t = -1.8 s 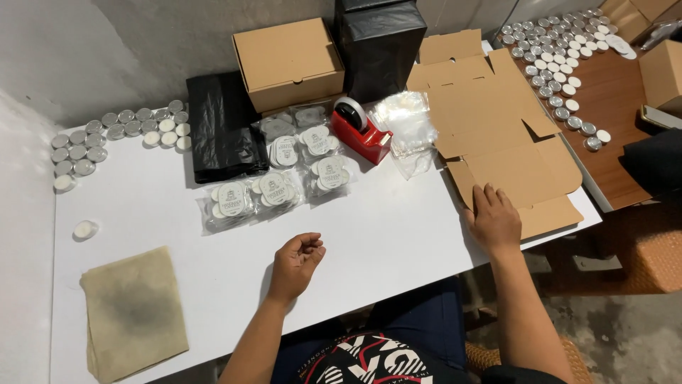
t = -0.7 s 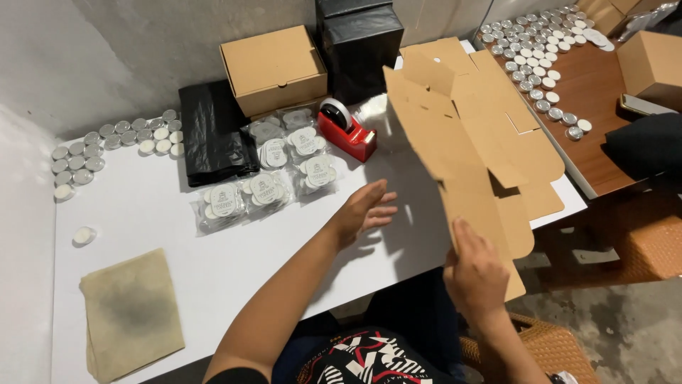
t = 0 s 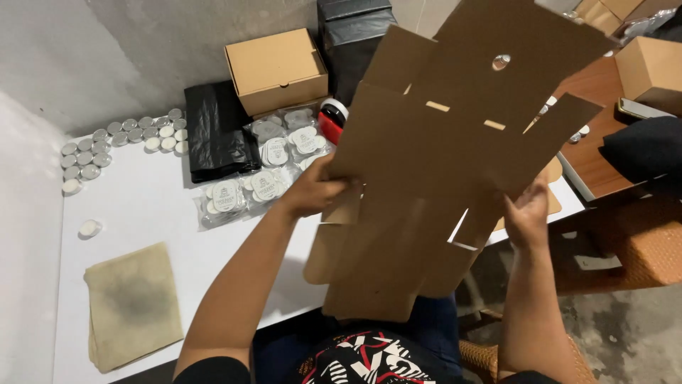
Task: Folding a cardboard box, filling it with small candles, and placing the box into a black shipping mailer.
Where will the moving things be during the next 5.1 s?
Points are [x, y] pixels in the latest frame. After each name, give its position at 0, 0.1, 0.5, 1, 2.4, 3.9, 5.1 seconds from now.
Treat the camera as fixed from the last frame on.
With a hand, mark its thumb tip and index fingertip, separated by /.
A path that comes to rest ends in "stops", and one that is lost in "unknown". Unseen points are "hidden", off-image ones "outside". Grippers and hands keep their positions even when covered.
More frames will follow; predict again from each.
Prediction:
brown folding cardboard box: [437, 171] [411, 176] [333, 208] [324, 226] [327, 240] [325, 244] [339, 264]
left hand: [357, 187]/[367, 162] [328, 192]/[340, 171] [268, 194]/[274, 168] [258, 204]/[267, 162] [273, 228]/[286, 181] [304, 192]/[302, 175] [278, 304]/[279, 285]
right hand: [486, 186]/[515, 148] [472, 179]/[485, 161] [403, 195]/[401, 178] [415, 186]/[395, 149] [374, 194]/[363, 167] [364, 194]/[341, 151] [396, 281]/[391, 231]

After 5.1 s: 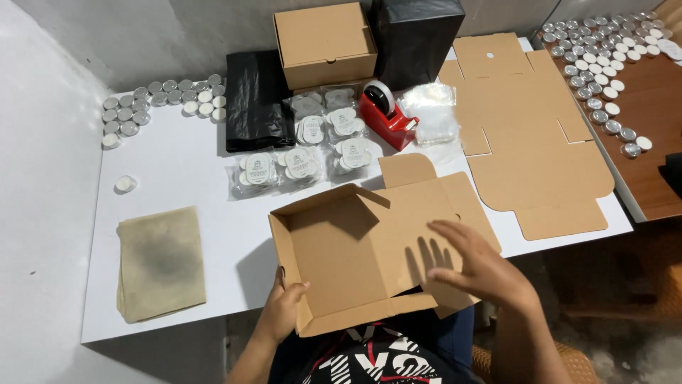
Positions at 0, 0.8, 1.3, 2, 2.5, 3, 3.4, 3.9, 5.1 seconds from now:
brown folding cardboard box: [373, 251] [379, 248] [378, 246] [376, 248] [387, 249] [387, 246] [388, 248] [391, 247] [384, 246]
clear bag of tealight candles: hidden [355, 154] [347, 155] [357, 155] [329, 231] [328, 239] [338, 235] [332, 276] [330, 280]
left hand: [303, 282]/[304, 263] [305, 270]/[305, 243] [303, 270]/[304, 243] [302, 271]/[305, 243] [308, 269]/[306, 254] [311, 270]/[300, 242] stops
right hand: [428, 276]/[428, 224] [361, 150]/[377, 158] [341, 167]/[365, 146] [356, 169]/[362, 150] [338, 245]/[336, 213] [336, 267]/[321, 218] [348, 254]/[332, 213] [345, 253]/[339, 231] [337, 230]/[349, 212]

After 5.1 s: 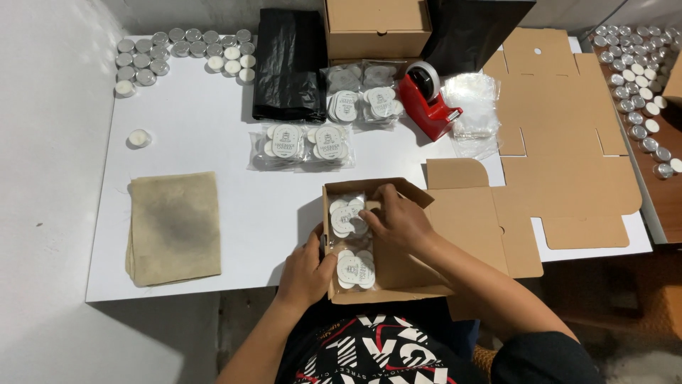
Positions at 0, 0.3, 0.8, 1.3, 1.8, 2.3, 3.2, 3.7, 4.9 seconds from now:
clear bag of tealight candles: [329, 144] [329, 144] [329, 144] [328, 143] [334, 142] [369, 244] [382, 214] [346, 219] [347, 218]
left hand: [337, 258]/[328, 224] [334, 256]/[324, 224] [339, 256]/[326, 225] [337, 256]/[325, 225] [337, 255]/[325, 224] [340, 256]/[329, 225] [338, 256]/[327, 225] [339, 256]/[327, 225] [303, 157]/[261, 124]
right hand: [364, 216]/[377, 199] [372, 288]/[357, 265] [371, 196]/[369, 179] [318, 154]/[345, 143] [326, 155]/[339, 124] [366, 258]/[367, 237] [378, 223]/[372, 194] [342, 224]/[334, 205] [400, 184]/[398, 161]

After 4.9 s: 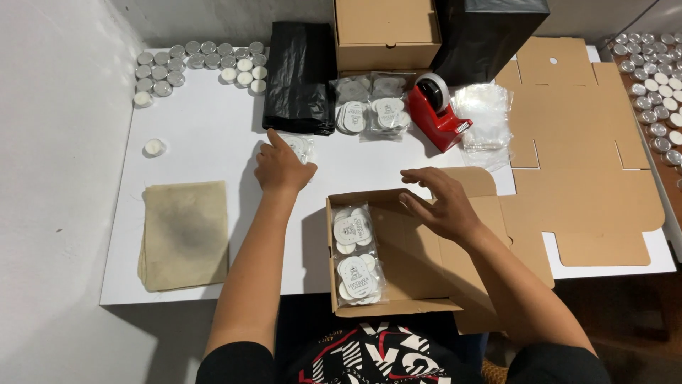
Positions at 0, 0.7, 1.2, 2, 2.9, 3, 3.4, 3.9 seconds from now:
clear bag of tealight candles: [292, 153] [411, 212] [389, 220] stops
clear bag of tealight candles: [388, 115] [388, 115] [388, 115] [382, 114] [388, 137] [395, 179] [396, 270] [403, 266]
left hand: [309, 167]/[268, 134] [394, 233]/[421, 173] [351, 216]/[337, 185] [332, 218]/[329, 192] stops
right hand: [403, 197]/[401, 173] [403, 221]/[403, 197] [390, 231]/[405, 200] [391, 144]/[385, 105] [390, 166]/[395, 119] [405, 208]/[397, 154] [392, 303]/[390, 252] [394, 296]/[416, 244]

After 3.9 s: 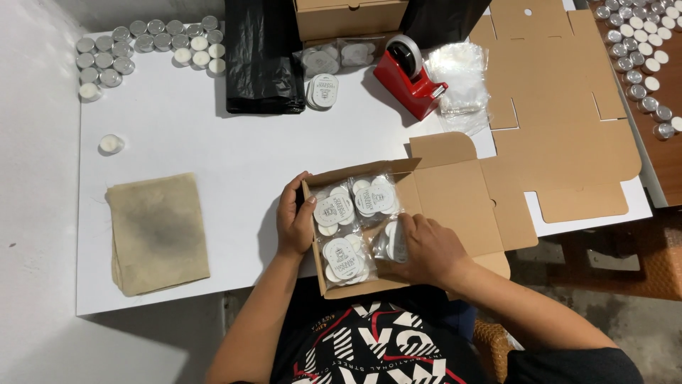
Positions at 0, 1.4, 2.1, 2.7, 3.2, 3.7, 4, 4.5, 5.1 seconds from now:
clear bag of tealight candles: [390, 242] [392, 240] [392, 240] [392, 240] [394, 247] [390, 249] [389, 255] [390, 257] [418, 216]
left hand: [311, 198]/[306, 172] [300, 225]/[290, 206] [351, 201]/[362, 159] [388, 180]/[371, 199] [401, 256]/[379, 210] [388, 244]/[396, 232] [389, 240]/[388, 238] [388, 237]/[388, 239] [410, 204]/[411, 198]
right hand: [385, 273]/[403, 218] [399, 289]/[412, 238] [431, 254]/[440, 222] [393, 269]/[395, 235] [397, 279]/[401, 235] [388, 279]/[408, 230] [443, 259]/[474, 219] [497, 235]/[498, 224] [473, 211]/[490, 179]

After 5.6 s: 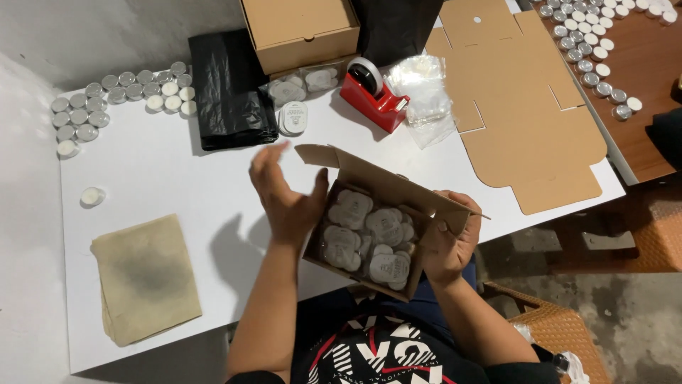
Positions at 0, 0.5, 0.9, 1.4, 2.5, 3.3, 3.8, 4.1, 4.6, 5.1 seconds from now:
brown folding cardboard box: [378, 224] [371, 225] [373, 226] [374, 224] [361, 242] [356, 233] [350, 224] [350, 220] [347, 206] [345, 209]
left hand: [322, 172]/[288, 146] [325, 179]/[332, 154] [314, 195]/[317, 172] [316, 197]/[322, 193] [333, 265]/[314, 216] [331, 294]/[291, 232] [331, 284]/[294, 233] [324, 274]/[306, 239] [324, 255]/[301, 227] [332, 259]/[313, 241]
right hand: [442, 221]/[453, 194] [434, 235]/[448, 205] [420, 246]/[439, 205] [420, 248]/[443, 203] [426, 289]/[414, 203] [388, 281]/[413, 218] [385, 273]/[404, 212] [385, 268]/[396, 223] [384, 242]/[397, 212] [396, 233]/[393, 227]

